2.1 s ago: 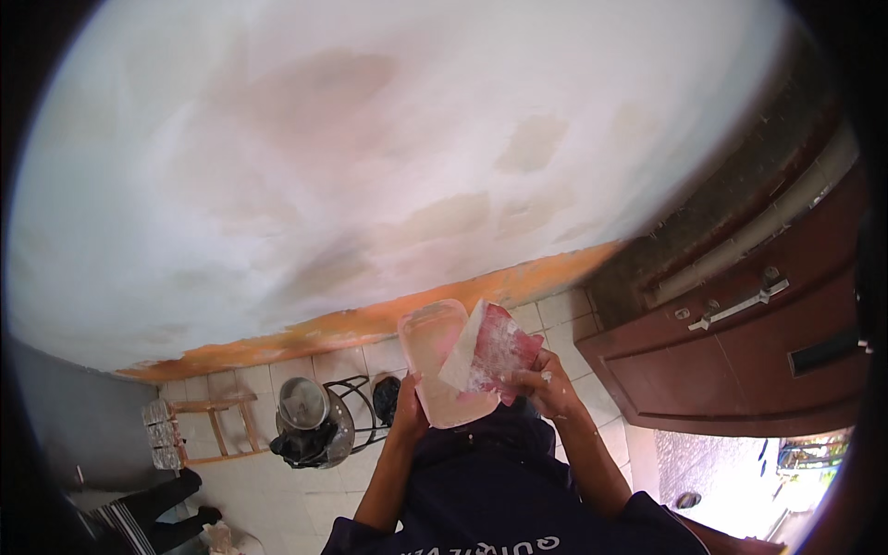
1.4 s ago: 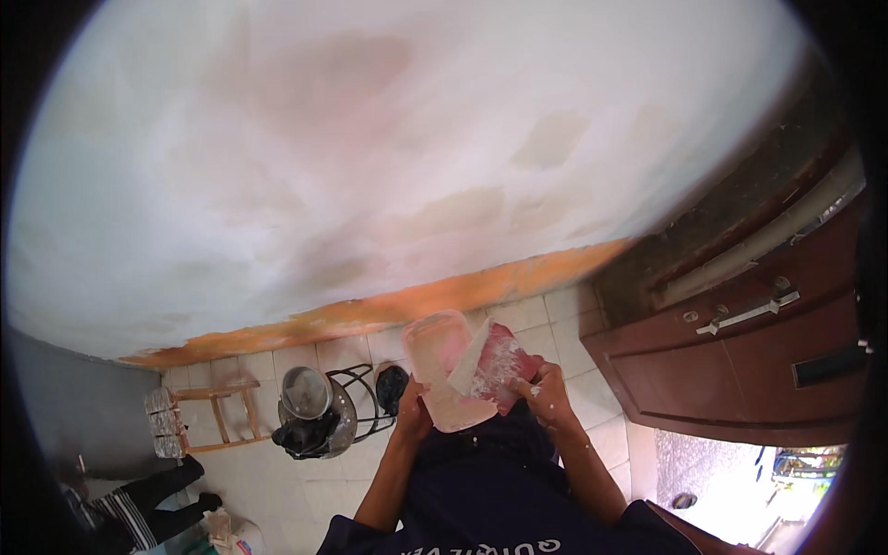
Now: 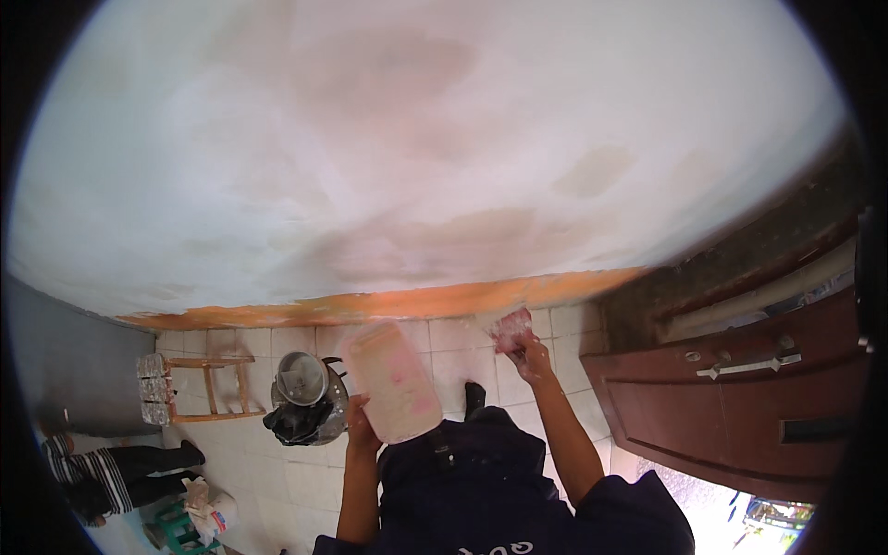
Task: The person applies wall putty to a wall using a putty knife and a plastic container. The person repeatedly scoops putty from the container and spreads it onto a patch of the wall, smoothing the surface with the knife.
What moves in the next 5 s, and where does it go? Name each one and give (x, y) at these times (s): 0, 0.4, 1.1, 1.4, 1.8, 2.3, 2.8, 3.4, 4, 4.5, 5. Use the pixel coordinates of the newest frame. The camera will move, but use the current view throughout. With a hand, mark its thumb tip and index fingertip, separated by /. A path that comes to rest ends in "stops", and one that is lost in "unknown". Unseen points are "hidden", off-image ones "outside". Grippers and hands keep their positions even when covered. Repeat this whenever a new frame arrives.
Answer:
pink plastic putty container: (391, 382) (372, 391) (387, 401) (394, 403) (403, 402) (406, 400) (401, 409) (408, 404) stops
red putty knife: (512, 332) (504, 287) (508, 289) (518, 276) (513, 309) (529, 285) (511, 288) (517, 312) (522, 295) (510, 279) (524, 310)
left hand: (363, 396)/(383, 376) (346, 406)/(362, 385) (361, 415)/(376, 395) (370, 417)/(387, 398) (379, 415)/(394, 396) (383, 416)/(397, 393) (378, 427)/(393, 404) (384, 420)/(398, 398) (384, 427)/(397, 403) stops
right hand: (519, 333)/(510, 330) (513, 282)/(505, 286) (517, 288)/(511, 286) (527, 281)/(525, 275) (520, 311)/(514, 308) (541, 297)/(537, 295) (519, 292)/(510, 283) (527, 321)/(519, 313) (534, 305)/(528, 300) (521, 277)/(513, 279) (534, 314)/(526, 311)

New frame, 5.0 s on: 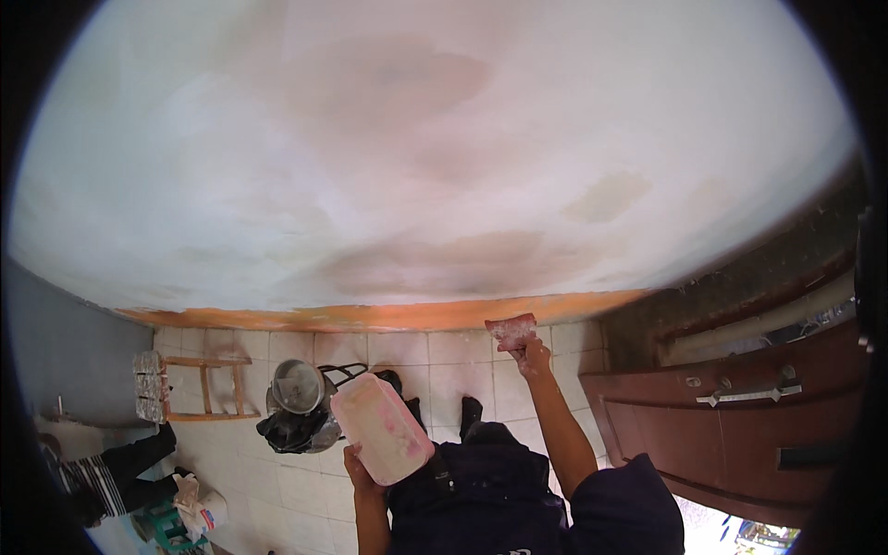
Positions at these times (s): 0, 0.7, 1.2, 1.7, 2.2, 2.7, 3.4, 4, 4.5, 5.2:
pink plastic putty container: (382, 429) (380, 432) (377, 435) (372, 438) (372, 431) (370, 433) (367, 433) (368, 430) (400, 409) (425, 381)
red putty knife: (512, 332) (522, 318) (511, 289) (486, 290) (489, 328) (497, 299) (493, 310) (509, 332) (501, 351) (511, 358)
left hand: (356, 445)/(372, 423) (353, 449)/(371, 426) (351, 453)/(367, 428) (346, 456)/(361, 432) (346, 449)/(364, 425) (344, 452)/(358, 428) (341, 451)/(356, 427) (342, 450)/(356, 425) (372, 422)/(392, 402) (397, 396)/(399, 372)
right hand: (522, 337)/(514, 332) (535, 325)/(528, 322) (526, 290)/(519, 294) (501, 286)/(496, 290) (499, 338)/(495, 329) (504, 319)/(505, 314) (505, 327)/(504, 321) (518, 329)/(514, 328) (527, 363)/(516, 353) (534, 362)/(538, 319)

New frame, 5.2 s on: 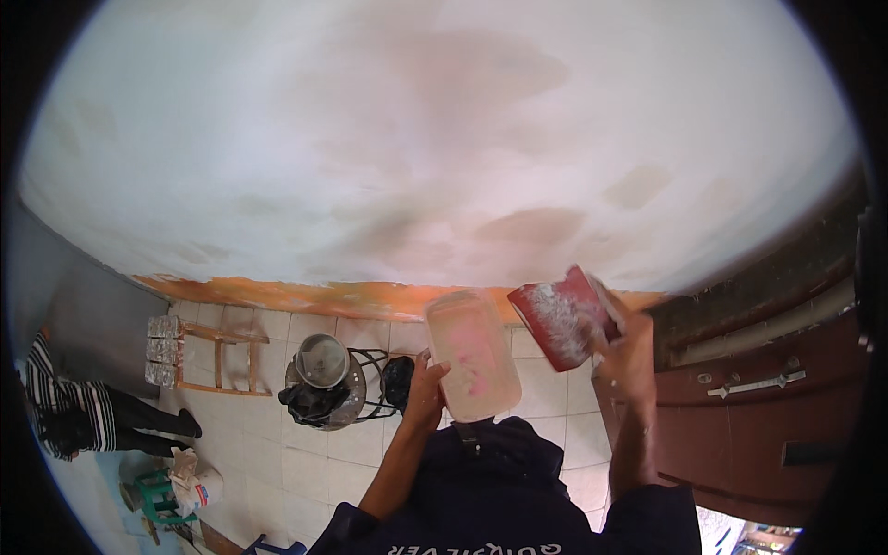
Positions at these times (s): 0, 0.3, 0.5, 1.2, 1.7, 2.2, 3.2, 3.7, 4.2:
pink plastic putty container: (472, 355) (460, 371) (451, 369) (460, 352) (436, 361) (365, 364) (352, 377) stops
red putty knife: (563, 318) (520, 294) (511, 310) (503, 391) (516, 389) (521, 321) (517, 316) (507, 296) (519, 273)
left hand: (445, 367)/(445, 347) (432, 367)/(431, 348) (428, 366)/(423, 343) (438, 346)/(432, 329) (406, 359)/(408, 346) (336, 367)/(356, 356) (326, 382)/(341, 371) stops
right hand: (583, 322)/(587, 283) (534, 282)/(521, 256) (521, 297)/(511, 283) (516, 370)/(498, 355) (530, 374)/(515, 372) (523, 333)/(522, 328) (516, 317)/(514, 319) (502, 312)/(500, 312) (512, 272)/(506, 276)

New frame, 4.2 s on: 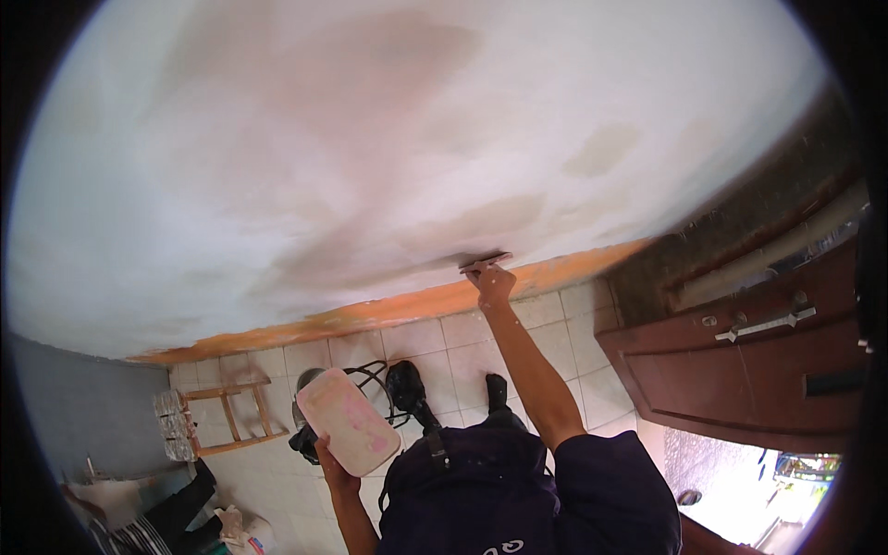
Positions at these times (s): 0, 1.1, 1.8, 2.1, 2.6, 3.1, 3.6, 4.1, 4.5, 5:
pink plastic putty container: (348, 422) (351, 424) (340, 411) (335, 408) (333, 393) (358, 392) (352, 413) (377, 400) (418, 387) (412, 393)
red putty knife: (486, 264) (490, 313) (491, 315) (492, 276) (458, 333) (498, 347) (484, 332) (497, 362) (501, 373) (466, 407)
left hand: (323, 435)/(336, 417) (326, 438)/(340, 420) (314, 425)/(328, 407) (309, 419)/(325, 402) (305, 405)/(325, 389) (330, 403)/(349, 387) (326, 427)/(342, 409) (350, 414)/(368, 395) (393, 402)/(410, 385) (392, 406)/(411, 390)
right hand: (478, 265)/(473, 270) (483, 311)/(480, 315) (485, 312)/(483, 320) (490, 275)/(484, 284) (457, 347)/(454, 355) (510, 369)/(504, 362) (491, 342)/(486, 337) (515, 366)/(505, 362) (522, 388)/(512, 375) (489, 410)/(480, 398)

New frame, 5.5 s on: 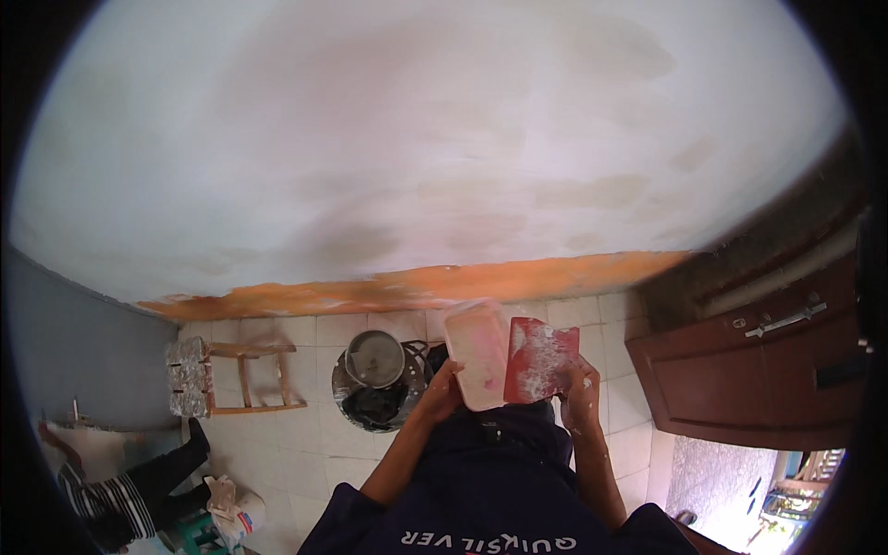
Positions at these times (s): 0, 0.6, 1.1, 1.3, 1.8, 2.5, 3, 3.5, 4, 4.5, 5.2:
pink plastic putty container: (480, 355) (478, 363) (464, 366) (471, 370) (413, 386) (319, 396) (338, 404) (345, 412) (301, 392) (284, 379) (289, 377)
red putty knife: (541, 361) (517, 354) (538, 358) (531, 356) (421, 377) (301, 395) (304, 407) (313, 420) (267, 404) (248, 381) (241, 394)
left hand: (462, 365)/(482, 358) (461, 374)/(474, 359) (450, 391)/(449, 357) (451, 398)/(446, 361) (402, 410)/(399, 387) (305, 414)/(311, 390) (317, 422)/(328, 392) (317, 439)/(337, 393) (267, 412)/(305, 379) (251, 392)/(292, 366) (257, 394)/(294, 369)
right hand: (562, 368)/(553, 356) (541, 363)/(533, 353) (561, 371)/(563, 351) (549, 378)/(552, 358) (441, 406)/(439, 399) (312, 410)/(310, 397) (318, 427)/(314, 408) (327, 436)/(327, 425) (275, 426)/(275, 415) (255, 402)/(257, 396) (249, 410)/(249, 403)

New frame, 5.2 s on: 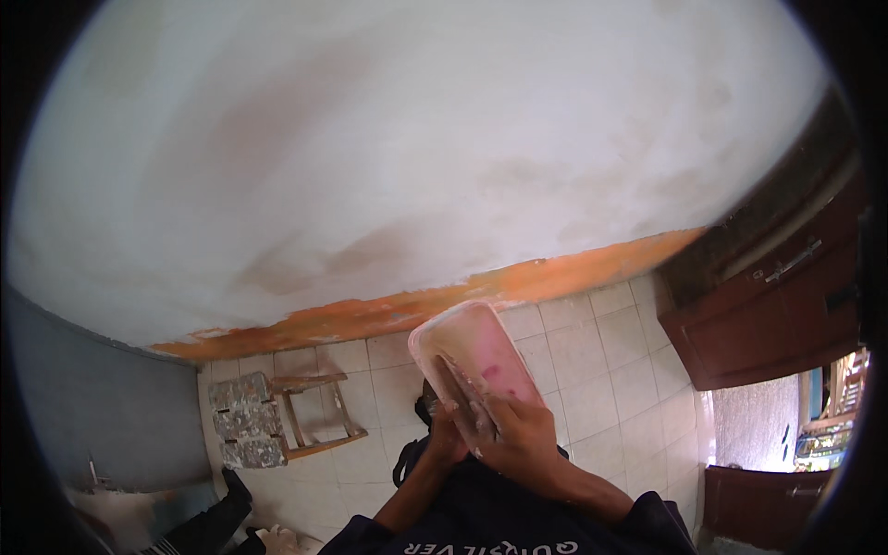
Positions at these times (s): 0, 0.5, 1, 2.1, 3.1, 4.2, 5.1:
red putty knife: (468, 400) (473, 400) (490, 395) (468, 396) (461, 399) (475, 381) (522, 352)
right hand: (485, 414)/(488, 404) (491, 417)/(493, 412) (504, 420)/(505, 408) (487, 414)/(486, 406) (482, 413)/(484, 409) (492, 395)/(497, 388) (546, 352)/(549, 348)

